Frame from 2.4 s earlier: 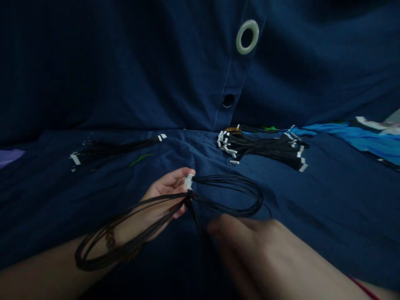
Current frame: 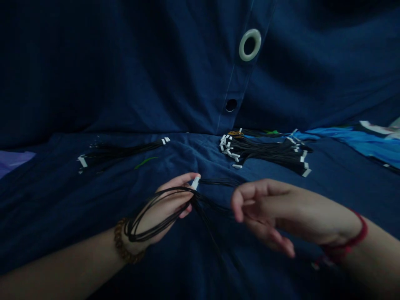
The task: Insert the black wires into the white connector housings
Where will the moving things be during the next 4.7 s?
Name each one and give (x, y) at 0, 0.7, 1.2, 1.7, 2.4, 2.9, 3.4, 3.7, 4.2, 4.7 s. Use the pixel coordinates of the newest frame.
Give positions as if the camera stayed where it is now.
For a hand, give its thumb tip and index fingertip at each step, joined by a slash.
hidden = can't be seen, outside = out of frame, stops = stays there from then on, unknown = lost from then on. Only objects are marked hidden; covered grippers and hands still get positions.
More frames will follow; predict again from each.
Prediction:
black wire bundle with white connectors: (194, 194) (200, 200) (204, 207) (204, 209) (206, 210) (202, 199) (200, 202) (201, 204) stops
left hand: (198, 194)/(199, 176) (200, 198)/(203, 182) (207, 199)/(210, 189) (209, 200)/(211, 192) (209, 201)/(213, 191) (206, 199)/(206, 182) (207, 197)/(207, 182) (206, 195)/(208, 185) stops
right hand: (253, 217)/(240, 220) (243, 212)/(246, 224) (234, 213)/(230, 225) (233, 216)/(232, 228) (229, 214)/(229, 229) (266, 218)/(256, 191) (244, 247)/(240, 262) (225, 228)/(217, 241) (224, 225)/(219, 236) (216, 212)/(215, 226)

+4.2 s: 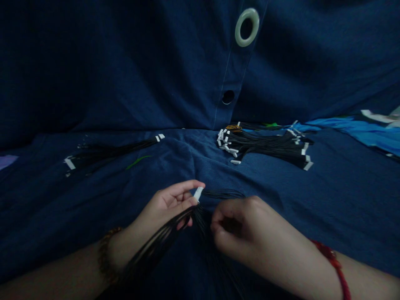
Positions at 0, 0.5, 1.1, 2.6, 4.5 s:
right hand: (221, 229)/(215, 243) (212, 216)/(211, 231) (385, 81)/outside (223, 213)/(225, 226) unknown

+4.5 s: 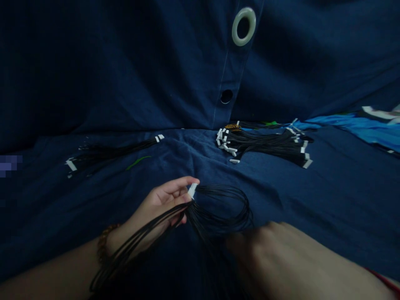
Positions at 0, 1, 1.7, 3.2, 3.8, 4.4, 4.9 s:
black wire bundle with white connectors: (191, 203) (193, 204) (194, 205) (189, 197) (194, 208) (196, 211) (198, 211)
left hand: (197, 197)/(199, 182) (197, 196)/(200, 183) (199, 198)/(200, 183) (195, 197)/(194, 178) (201, 202)/(201, 187) (201, 201)/(203, 190) (202, 203)/(205, 191)

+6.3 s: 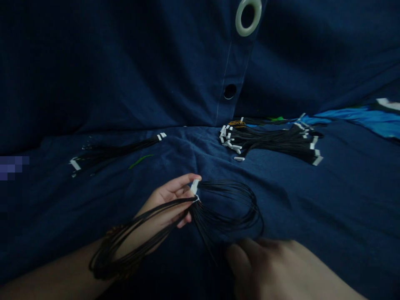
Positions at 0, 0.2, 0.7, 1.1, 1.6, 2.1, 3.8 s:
black wire bundle with white connectors: (195, 199) (198, 204) (202, 207) (197, 201) (197, 203) (201, 211) (199, 205)
left hand: (201, 198)/(200, 178) (203, 196)/(204, 182) (205, 198)/(209, 185) (202, 195)/(204, 182) (204, 200)/(205, 183) (203, 202)/(208, 188) (203, 196)/(205, 183)
right hand: (246, 258)/(232, 274) (230, 243)/(217, 249) (217, 224)/(216, 236) (289, 154)/(262, 178) (237, 196)/(232, 199) (235, 220)/(232, 225) unknown

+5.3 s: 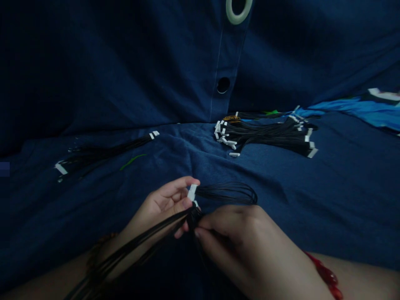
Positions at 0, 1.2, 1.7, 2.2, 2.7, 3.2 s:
black wire bundle with white connectors: (194, 207) (188, 199) (183, 206) (185, 208) (194, 215) (195, 210)
left hand: (197, 196)/(197, 181) (192, 198)/(191, 178) (190, 197)/(190, 180) (187, 201)/(191, 185) (198, 207)/(201, 192) (198, 202)/(201, 187)

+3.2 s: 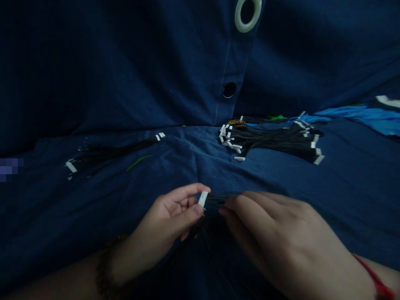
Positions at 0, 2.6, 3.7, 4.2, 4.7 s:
black wire bundle with white connectors: (202, 212) (201, 209) (203, 207) (198, 197) (193, 193)
left hand: (206, 204)/(208, 189) (204, 203)/(208, 195) (206, 202)/(208, 194) (200, 191)/(201, 183) (198, 189)/(197, 175)
right hand: (235, 219)/(235, 229) (231, 209)/(224, 220) (221, 204)/(223, 216) (235, 193)/(227, 186) (245, 246)/(234, 260)

